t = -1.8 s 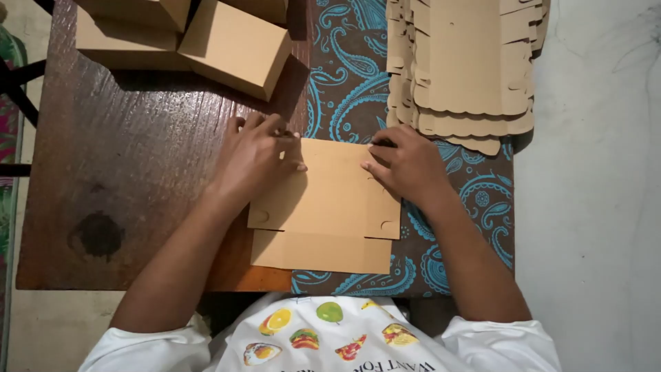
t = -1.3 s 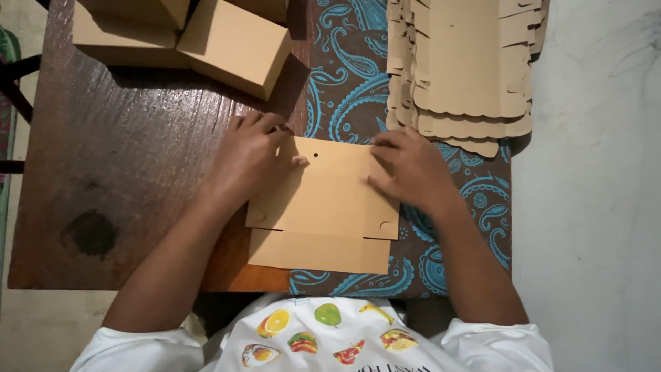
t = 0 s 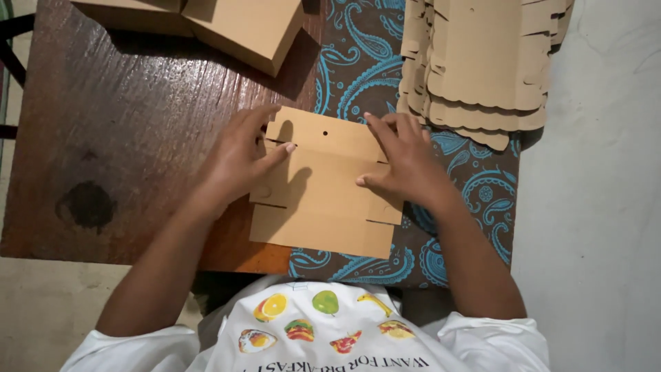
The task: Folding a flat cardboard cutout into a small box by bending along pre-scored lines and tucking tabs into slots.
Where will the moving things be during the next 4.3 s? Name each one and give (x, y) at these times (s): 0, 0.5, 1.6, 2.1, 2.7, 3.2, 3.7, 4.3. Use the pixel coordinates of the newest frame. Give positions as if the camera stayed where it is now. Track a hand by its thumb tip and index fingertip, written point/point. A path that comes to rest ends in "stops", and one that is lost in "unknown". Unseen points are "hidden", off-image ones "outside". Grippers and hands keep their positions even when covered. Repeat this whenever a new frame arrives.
brown cardboard box cutout: (325, 183) (331, 183) (341, 171) (342, 189) (333, 180) (353, 156) (355, 144) (356, 144)
left hand: (290, 153)/(278, 107) (289, 137)/(287, 121) (318, 155)/(330, 73) (321, 110)/(338, 66) (310, 84)/(329, 81) (316, 44)/(329, 46) (300, 43)/(307, 40) (299, 50)/(321, 39)
right hand: (365, 183)/(366, 118) (411, 124)/(382, 122) (396, 171)/(409, 93) (398, 148)/(414, 90) (395, 113)/(391, 97) (435, 86)/(435, 70) (452, 79)/(459, 38) (457, 75)/(464, 38)

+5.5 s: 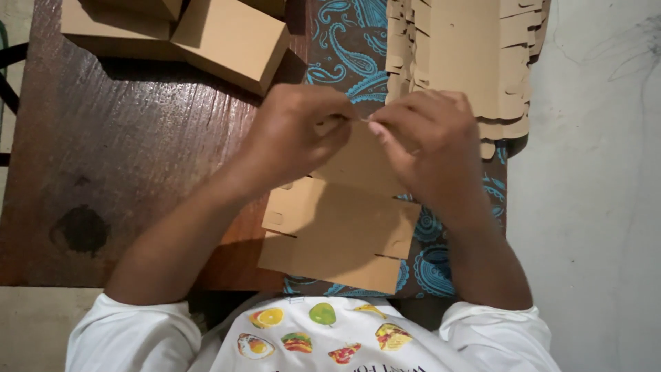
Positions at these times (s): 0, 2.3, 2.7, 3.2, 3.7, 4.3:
brown cardboard box cutout: (343, 193) (383, 71) (354, 129) (335, 169) (306, 190) (327, 199)
left hand: (350, 121)/(360, 126) outside (244, 112)/(247, 79) (264, 135)/(267, 79) (265, 97)/(309, 80) (348, 125)/(364, 113)
right hand: (371, 127)/(375, 120) (489, 139)/(496, 121) (450, 189)/(412, 164) (387, 246)/(366, 228) (377, 162)/(372, 132) (375, 112)/(371, 89)

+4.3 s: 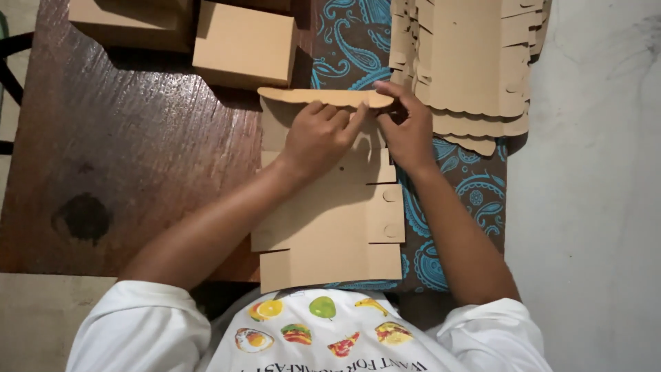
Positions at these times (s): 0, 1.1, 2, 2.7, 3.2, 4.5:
brown cardboard box cutout: (328, 191) (314, 181) stops
left hand: (350, 118)/(367, 106) (361, 95)/(351, 91) (360, 99)/(359, 98) (363, 109)/(360, 103) (362, 106)/(363, 107) (360, 109)/(360, 93)
right hand: (377, 105)/(374, 83) (370, 99)/(372, 87) (369, 94)/(373, 84) (369, 96)/(379, 85) (373, 97)/(381, 89) (363, 99)/(367, 92)

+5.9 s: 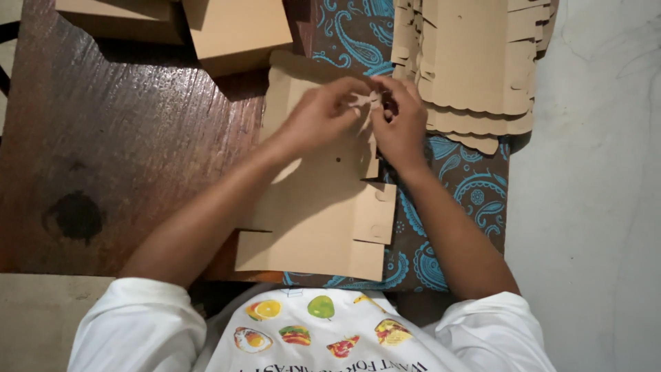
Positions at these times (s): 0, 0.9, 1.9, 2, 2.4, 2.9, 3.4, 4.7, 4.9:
brown cardboard box cutout: (320, 176) (325, 175) (331, 178) (331, 179) (330, 181) (319, 188) stops
left hand: (348, 111)/(368, 87) (285, 96)/(274, 65) (293, 89)/(291, 80) (293, 88)/(292, 83) (295, 88)/(293, 91) (298, 88)/(296, 93) (298, 92)/(296, 94) (293, 89)/(296, 86) (292, 91)/(295, 93)
right hand: (380, 106)/(374, 75) (328, 93)/(319, 64) (323, 75)/(315, 77) (324, 76)/(314, 78) (325, 88)/(314, 87) (309, 95)/(306, 86) (310, 90)/(310, 79) (304, 101)/(304, 77) (306, 101)/(302, 73)

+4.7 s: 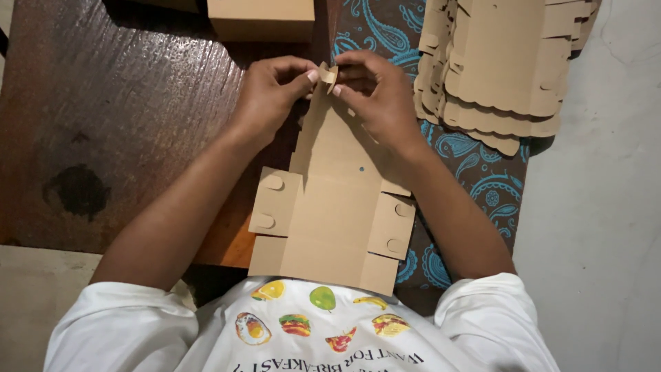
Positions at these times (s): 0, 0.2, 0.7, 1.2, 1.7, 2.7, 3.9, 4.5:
left hand: (320, 75)/(323, 72) (318, 77)/(320, 80) (317, 79)/(323, 80) (319, 77)/(323, 80) (320, 76)/(320, 78) (319, 79)/(318, 75) (319, 87)/(328, 73) (319, 89)/(327, 71)
right hand: (331, 88)/(333, 63) (333, 89)/(331, 58) (335, 93)/(331, 61) (329, 98)/(327, 70) (332, 89)/(328, 77) (330, 93)/(330, 71) (335, 93)/(333, 74) (330, 100)/(326, 71)

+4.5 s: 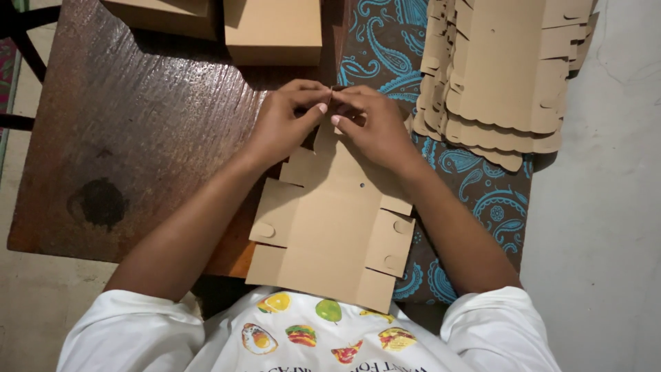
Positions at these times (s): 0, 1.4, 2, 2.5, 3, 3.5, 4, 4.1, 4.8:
brown cardboard box cutout: (336, 194) (335, 187) (349, 147) (353, 127) (354, 117) (343, 114) (346, 115) (349, 117) (352, 147)
left hand: (326, 108)/(333, 91) (320, 120)/(328, 82) (298, 82)/(296, 59) (298, 68)/(297, 57) (327, 88)/(319, 71) (412, 113)/(387, 129) (391, 117)/(389, 116) (391, 124)/(385, 122) (399, 148)/(377, 146)
right hand: (336, 118)/(332, 91) (342, 124)/(332, 77) (436, 117)/(434, 77) (404, 156)/(420, 123) (410, 138)/(413, 124) (410, 141)/(406, 136) (407, 144)/(413, 120) (411, 142)/(413, 122) (411, 138)/(421, 123)

